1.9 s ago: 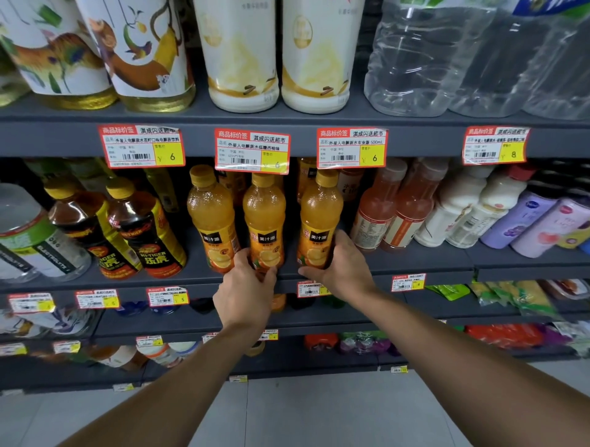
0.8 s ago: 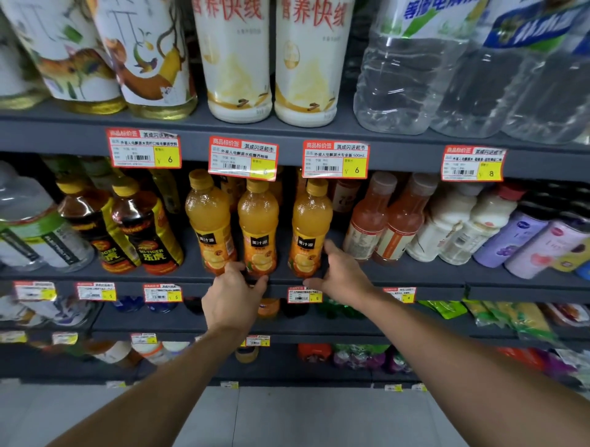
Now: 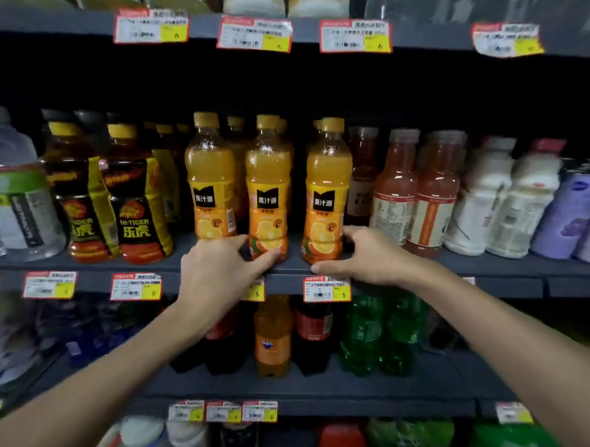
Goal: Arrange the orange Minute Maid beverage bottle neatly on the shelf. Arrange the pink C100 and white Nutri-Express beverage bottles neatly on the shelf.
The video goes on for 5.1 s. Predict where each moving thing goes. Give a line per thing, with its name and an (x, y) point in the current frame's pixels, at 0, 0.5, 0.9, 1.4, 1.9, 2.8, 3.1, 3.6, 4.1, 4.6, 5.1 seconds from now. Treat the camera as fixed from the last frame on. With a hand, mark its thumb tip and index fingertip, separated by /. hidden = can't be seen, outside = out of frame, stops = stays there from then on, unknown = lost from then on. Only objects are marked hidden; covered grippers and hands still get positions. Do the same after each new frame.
pink C100 bottle: (395, 192) (395, 192) (393, 192) (390, 191) (395, 195) (401, 201) (395, 200) (395, 201) (393, 204) (394, 205) (414, 214)
pink C100 bottle: (435, 195) (435, 195) (433, 194) (436, 197) (440, 199) (439, 202) (436, 201) (438, 202) (439, 202) (439, 203) (445, 208)
left hand: (282, 249)/(254, 260) (308, 254)/(288, 265) (421, 228)/(386, 190) (411, 222)/(377, 199) (420, 243)/(380, 201) (432, 251)/(395, 205) (412, 265)/(386, 212) (408, 267)/(384, 210) (407, 266)/(383, 214) (406, 267)/(381, 212) (450, 250)/(439, 237)
right hand: (311, 269)/(315, 241) (335, 257)/(343, 232) (430, 223)/(443, 212) (426, 229)/(435, 219) (433, 244)/(442, 215) (432, 244)/(443, 213) (424, 266)/(434, 216) (427, 272)/(433, 218) (428, 271)/(439, 215) (430, 273)/(438, 214) (517, 226)/(527, 222)

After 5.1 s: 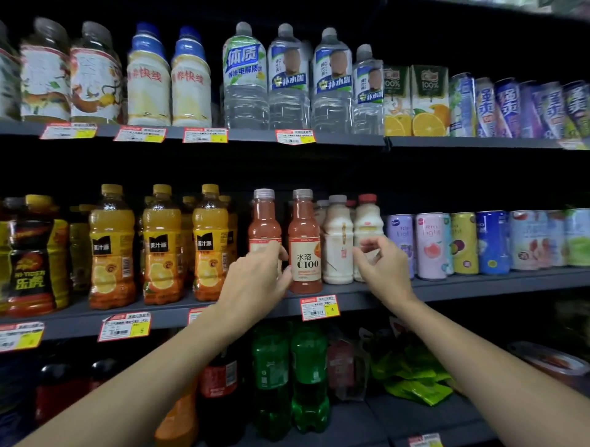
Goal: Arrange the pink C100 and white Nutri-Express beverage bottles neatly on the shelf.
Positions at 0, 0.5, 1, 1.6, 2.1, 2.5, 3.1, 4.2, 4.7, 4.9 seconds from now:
white Nutri-Express bottle with white cap: (337, 240) (339, 234) (338, 234) (352, 236) (350, 236) (350, 235) (344, 235) stops
white Nutri-Express bottle with red cap: (368, 230) (370, 234) (371, 233) (383, 238) (383, 238) (381, 237) (377, 237) stops
left hand: (293, 263)/(286, 255) (356, 278)/(337, 243) (353, 266)/(320, 243) (367, 268)/(343, 253) (358, 267)/(343, 257) (374, 266)/(344, 255) (355, 271)/(341, 257) (359, 278)/(344, 261) stops
right hand: (354, 250)/(360, 246) (363, 256)/(387, 258) (361, 256)/(381, 264) (379, 261)/(392, 275) (382, 263)/(398, 276) (376, 261)/(386, 269) (371, 258)/(393, 262) (374, 283)/(387, 254) (375, 283)/(382, 260) (374, 282)/(384, 261)

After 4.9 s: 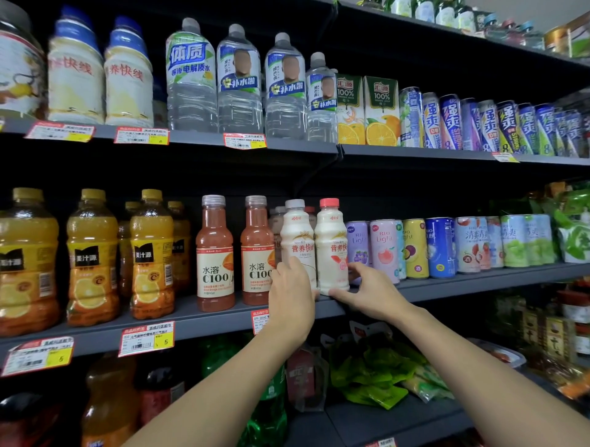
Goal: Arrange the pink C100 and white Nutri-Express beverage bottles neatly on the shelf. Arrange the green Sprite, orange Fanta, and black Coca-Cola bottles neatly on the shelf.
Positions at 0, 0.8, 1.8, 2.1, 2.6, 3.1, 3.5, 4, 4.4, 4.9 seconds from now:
green Sprite bottle: (221, 369) (221, 369) (221, 369) (221, 369) (223, 378) (242, 385) (240, 385) stops
green Sprite bottle: (269, 406) (269, 406) (269, 406) (269, 406) (258, 379) (278, 387) stops
left hand: (316, 288)/(298, 269) (317, 288)/(293, 267) (271, 367)/(267, 363) (248, 422)/(239, 405) (246, 434)/(198, 415) outside/(226, 411) outside/(223, 413) outside/(235, 416) outside/(214, 412) outside/(224, 412)
right hand: (328, 291)/(339, 268) (328, 291)/(338, 271) (316, 359)/(321, 349) (276, 411)/(288, 398) (252, 426)/(291, 387) (267, 446)/(304, 403) (267, 444)/(292, 409) stops

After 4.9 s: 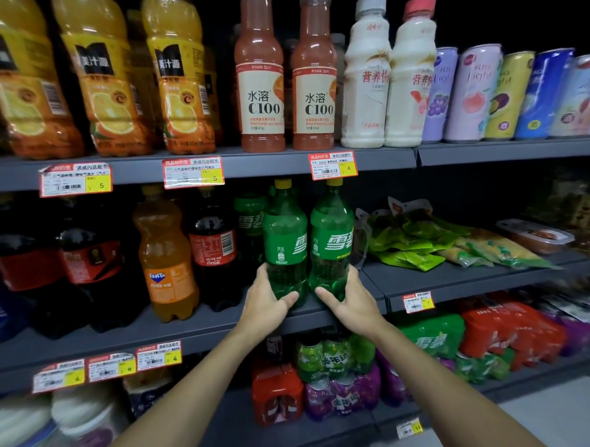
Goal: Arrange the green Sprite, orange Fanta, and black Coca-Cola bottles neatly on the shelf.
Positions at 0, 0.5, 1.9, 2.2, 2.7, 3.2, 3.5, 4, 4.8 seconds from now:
left hand: (296, 291)/(270, 262) (299, 294)/(269, 265) (297, 308)/(275, 273) (297, 308)/(275, 274) (296, 309)/(272, 271) (294, 307)/(269, 266) (211, 299)/(195, 283) (192, 293)/(150, 279) (190, 295)/(158, 280)
right hand: (315, 287)/(337, 264) (308, 289)/(346, 266) (321, 300)/(337, 262) (320, 301)/(335, 264) (320, 306)/(341, 261) (320, 303)/(345, 262) (262, 304)/(267, 294) (204, 297)/(243, 259) (194, 291)/(243, 272)

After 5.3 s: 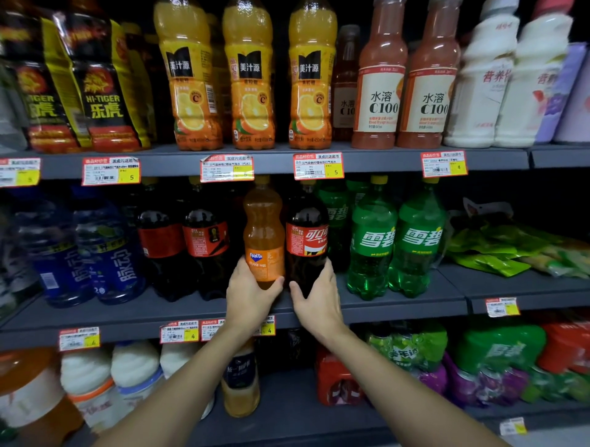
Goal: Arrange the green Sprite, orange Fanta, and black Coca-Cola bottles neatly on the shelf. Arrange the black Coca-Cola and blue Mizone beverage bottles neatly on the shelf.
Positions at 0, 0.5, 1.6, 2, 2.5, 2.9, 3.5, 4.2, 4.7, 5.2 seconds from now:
orange Fanta bottle: (264, 234) (265, 242) (261, 243) stops
left hand: (284, 278)/(257, 259) (277, 294)/(256, 266) (281, 303)/(253, 265) (275, 309)/(250, 264) (277, 306)/(248, 264) (276, 305)/(244, 266) (179, 279)/(148, 262) (182, 282)/(152, 269) (178, 284)/(148, 269) (172, 292)/(144, 271)
right hand: (291, 283)/(328, 257) (298, 283)/(329, 257) (299, 298)/(325, 259) (306, 304)/(329, 257) (305, 303)/(327, 257) (301, 305)/(329, 265) (193, 291)/(217, 257) (189, 293)/(223, 262) (184, 285)/(225, 254) (184, 288)/(229, 258)

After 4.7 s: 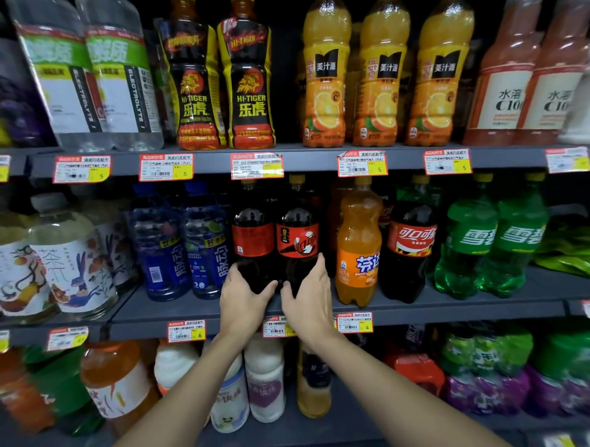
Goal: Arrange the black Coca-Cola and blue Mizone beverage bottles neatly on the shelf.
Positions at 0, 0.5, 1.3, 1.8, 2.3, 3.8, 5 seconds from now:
left hand: (276, 280)/(244, 265) (273, 287)/(241, 267) (276, 283)/(238, 268) (276, 294)/(247, 267) (276, 306)/(251, 265) (241, 283)/(231, 264) (183, 279)/(136, 264)
right hand: (286, 281)/(322, 251) (286, 283)/(325, 255) (286, 283)/(326, 255) (286, 294)/(323, 261) (294, 302)/(323, 263) (263, 310)/(273, 283) (194, 292)/(226, 260)

